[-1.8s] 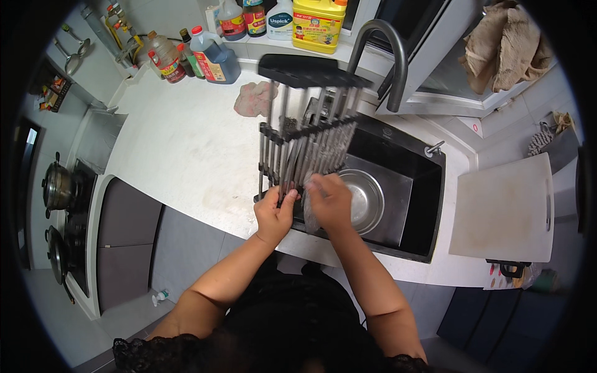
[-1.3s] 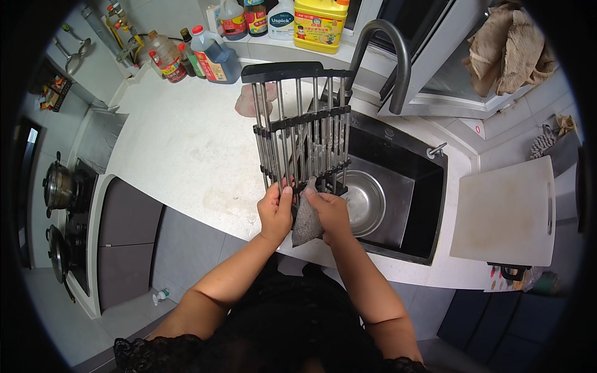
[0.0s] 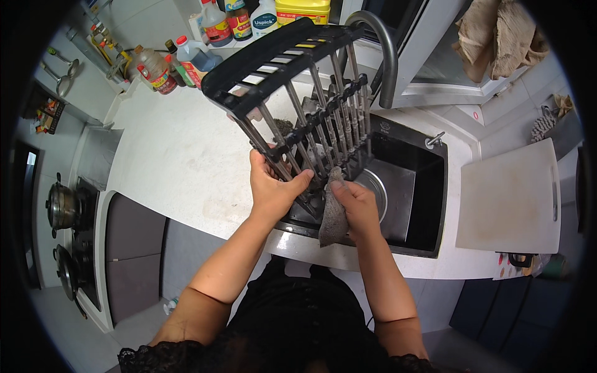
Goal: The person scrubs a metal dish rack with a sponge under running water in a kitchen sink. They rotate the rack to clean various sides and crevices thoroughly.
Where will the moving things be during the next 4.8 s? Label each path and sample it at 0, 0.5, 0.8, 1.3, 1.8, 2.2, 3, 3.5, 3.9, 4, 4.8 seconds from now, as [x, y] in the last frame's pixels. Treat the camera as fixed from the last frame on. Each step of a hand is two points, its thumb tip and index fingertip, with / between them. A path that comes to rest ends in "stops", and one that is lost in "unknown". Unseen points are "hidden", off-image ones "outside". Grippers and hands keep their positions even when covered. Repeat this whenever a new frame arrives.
black and steel dish rack: [306, 119] [292, 124] [302, 127] [286, 134] [274, 128] [267, 136] [268, 148] [285, 153] [289, 153] [293, 151] [354, 192]
gray scouring sponge cloth: [333, 214] [329, 210] [323, 207] [334, 201] [318, 188] [314, 200] [335, 184] [361, 167] [378, 182] [382, 184] [387, 177]
left hand: [312, 170]/[279, 151] [304, 171]/[267, 159] [311, 181]/[277, 167] [303, 180]/[271, 169] [289, 170]/[260, 155] [265, 163]/[255, 170] [260, 173]/[257, 180] [274, 174]/[272, 181] [257, 165]/[268, 161] [254, 165]/[266, 161] [323, 176]/[307, 166]
right hand: [334, 185]/[328, 185] [327, 204]/[327, 197] [320, 204]/[320, 199] [333, 200]/[332, 194] [319, 192]/[315, 179] [323, 206]/[317, 195] [339, 187]/[336, 182] [362, 172]/[360, 162] [389, 165]/[389, 155] [398, 168]/[399, 158] [380, 180]/[386, 170]

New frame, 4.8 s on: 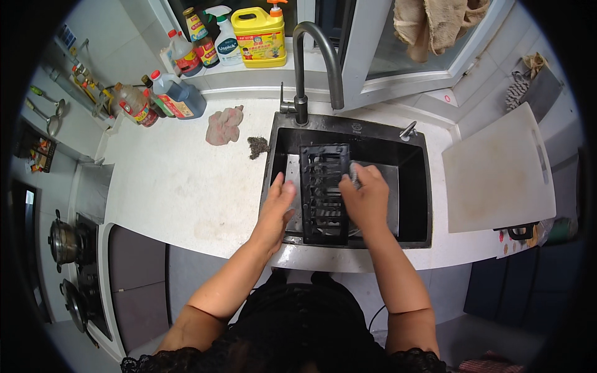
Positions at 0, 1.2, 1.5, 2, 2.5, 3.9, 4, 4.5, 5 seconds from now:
black and steel dish rack: [324, 194] [328, 176] [329, 166] [329, 187] [333, 181] [323, 198] [325, 200] [319, 199] [319, 210]
gray scouring sponge cloth: [354, 174] [280, 190] [304, 167] hidden hidden [353, 178] [353, 180] [348, 182] [341, 177]
left hand: [288, 183]/[279, 177] [264, 203]/[271, 190] [260, 199]/[266, 183] [262, 211]/[266, 188] [289, 222]/[274, 178] [285, 242]/[265, 192] [286, 241]/[267, 191] [288, 239]/[268, 189] [293, 249]/[277, 197]
right hand: [347, 178]/[351, 167] [287, 195]/[280, 188] [303, 170]/[303, 162] [314, 177]/[317, 176] [292, 193]/[288, 179] [361, 187]/[358, 177] [358, 191]/[353, 181] [355, 188]/[350, 180] [355, 186]/[348, 176]

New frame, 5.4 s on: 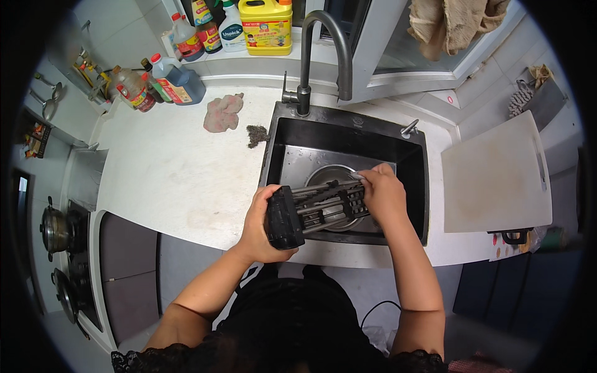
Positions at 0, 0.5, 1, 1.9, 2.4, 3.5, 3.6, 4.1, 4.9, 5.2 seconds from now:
black and steel dish rack: [322, 207] [331, 185] [343, 201] [329, 180] [330, 178] [309, 182] [309, 183] [308, 182] [263, 182] [276, 172]
gray scouring sponge cloth: [357, 176] [314, 203] [305, 192] [295, 208] [298, 184] [316, 182] [315, 182] [324, 203] [344, 203] [364, 197]
left hand: [294, 242]/[282, 188] [298, 226]/[278, 175] [310, 239]/[299, 181] [297, 222]/[276, 167] [297, 216]/[274, 162] [295, 189]/[269, 160] [294, 190]/[269, 160] [293, 190]/[263, 159] [218, 212]/[192, 185] [244, 196]/[216, 167]
right hand: [367, 179]/[362, 172] [336, 210]/[326, 193] [321, 198]/[312, 186] [311, 214]/[301, 203] [314, 192]/[303, 181] [302, 177]/[304, 166] [302, 177]/[303, 167] [313, 174]/[313, 167] [347, 196]/[348, 198] [361, 182]/[366, 180]

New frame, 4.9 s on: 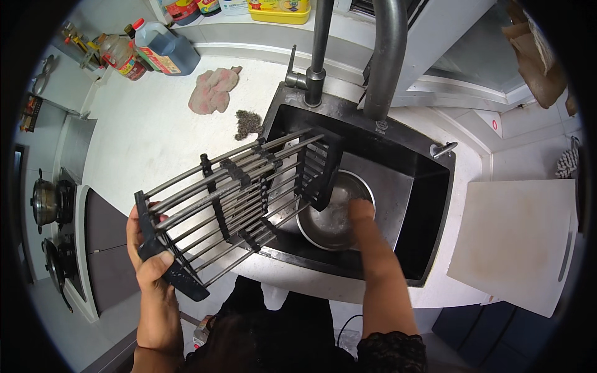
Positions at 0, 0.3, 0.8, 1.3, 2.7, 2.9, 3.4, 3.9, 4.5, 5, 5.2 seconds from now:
black and steel dish rack: [238, 205] [254, 201] [329, 206] [355, 218] [341, 201] [335, 211] [355, 210] [328, 197] [323, 190] [369, 197] [372, 219]
gray scouring sponge cloth: [349, 213] [373, 221] [300, 189] hidden [290, 206] [339, 192] [285, 221] [261, 245] [254, 261] [247, 195] [252, 199]
left hand: [167, 253]/[149, 198] [204, 234]/[177, 177] [291, 241]/[271, 163] [292, 265]/[276, 182] [274, 240]/[251, 170] [267, 233]/[252, 173] [250, 187]/[266, 171] [253, 170]/[267, 173] [239, 159]/[245, 167] [214, 195]/[249, 165] [216, 216]/[259, 178]
right hand: [354, 207]/[354, 208] [374, 203]/[380, 201] [320, 202]/[312, 187] [303, 234]/[292, 223] [313, 215]/[305, 200] [330, 205]/[331, 187] [290, 232]/[282, 216] [277, 259]/[261, 248] [270, 271]/[259, 263] [262, 204]/[258, 189] [261, 210]/[258, 195]

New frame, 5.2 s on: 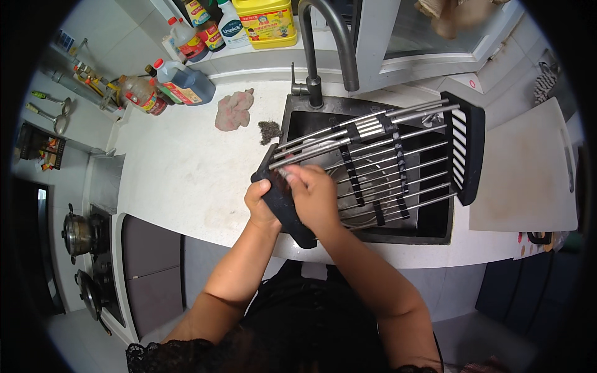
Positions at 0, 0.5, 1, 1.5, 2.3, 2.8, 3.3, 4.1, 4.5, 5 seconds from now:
black and steel dish rack: [371, 166] [374, 172] [374, 180] [381, 190] [366, 167] [362, 172] [366, 173] [366, 182] [364, 178] [364, 174]
gray scouring sponge cloth: [284, 173] [314, 177] [304, 233] [302, 193] [306, 216] [328, 160] [319, 176] [345, 159] [358, 151] [325, 182]
left hand: [261, 181]/[286, 156] [272, 187]/[290, 150] [276, 195]/[293, 159] [277, 198]/[289, 155] [260, 185]/[275, 157] [268, 187]/[283, 163] [287, 196]/[285, 154] [289, 201]/[286, 158] [281, 194]/[282, 158] [277, 195]/[278, 152]
right hand: [291, 179]/[287, 169] [302, 172]/[299, 166] [295, 186]/[286, 181] [306, 193]/[301, 186] [302, 200]/[298, 192] [328, 173]/[324, 166] [321, 180]/[320, 172] [332, 172]/[333, 165] [361, 158]/[359, 155] [323, 197]/[319, 184]

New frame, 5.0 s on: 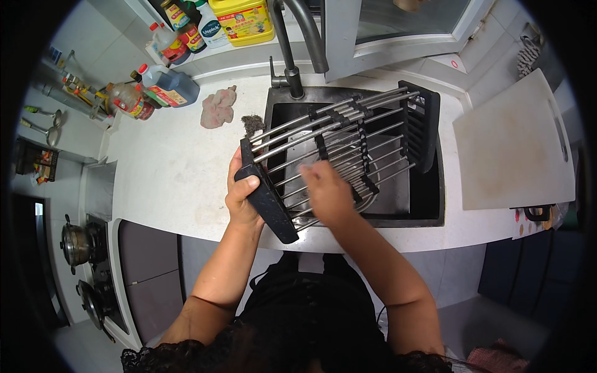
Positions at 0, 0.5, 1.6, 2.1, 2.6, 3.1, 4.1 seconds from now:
black and steel dish rack: [340, 154] [338, 141] [339, 138] [356, 152] [357, 153] [362, 156] [368, 120]
gray scouring sponge cloth: [306, 168] [310, 203] [316, 185] [315, 188] [313, 192] [312, 195] [349, 199]
left hand: [253, 179]/[255, 141] [252, 183]/[243, 129] [268, 207]/[239, 132] [259, 217]/[242, 131] [262, 208]/[249, 130] [264, 208]/[257, 126] [260, 159]/[273, 120]
right hand: [305, 183]/[300, 171] [316, 201]/[315, 195] [323, 193]/[315, 185] [309, 211]/[300, 207] [316, 212]/[315, 211] [322, 201]/[316, 200] [356, 189]/[351, 170]

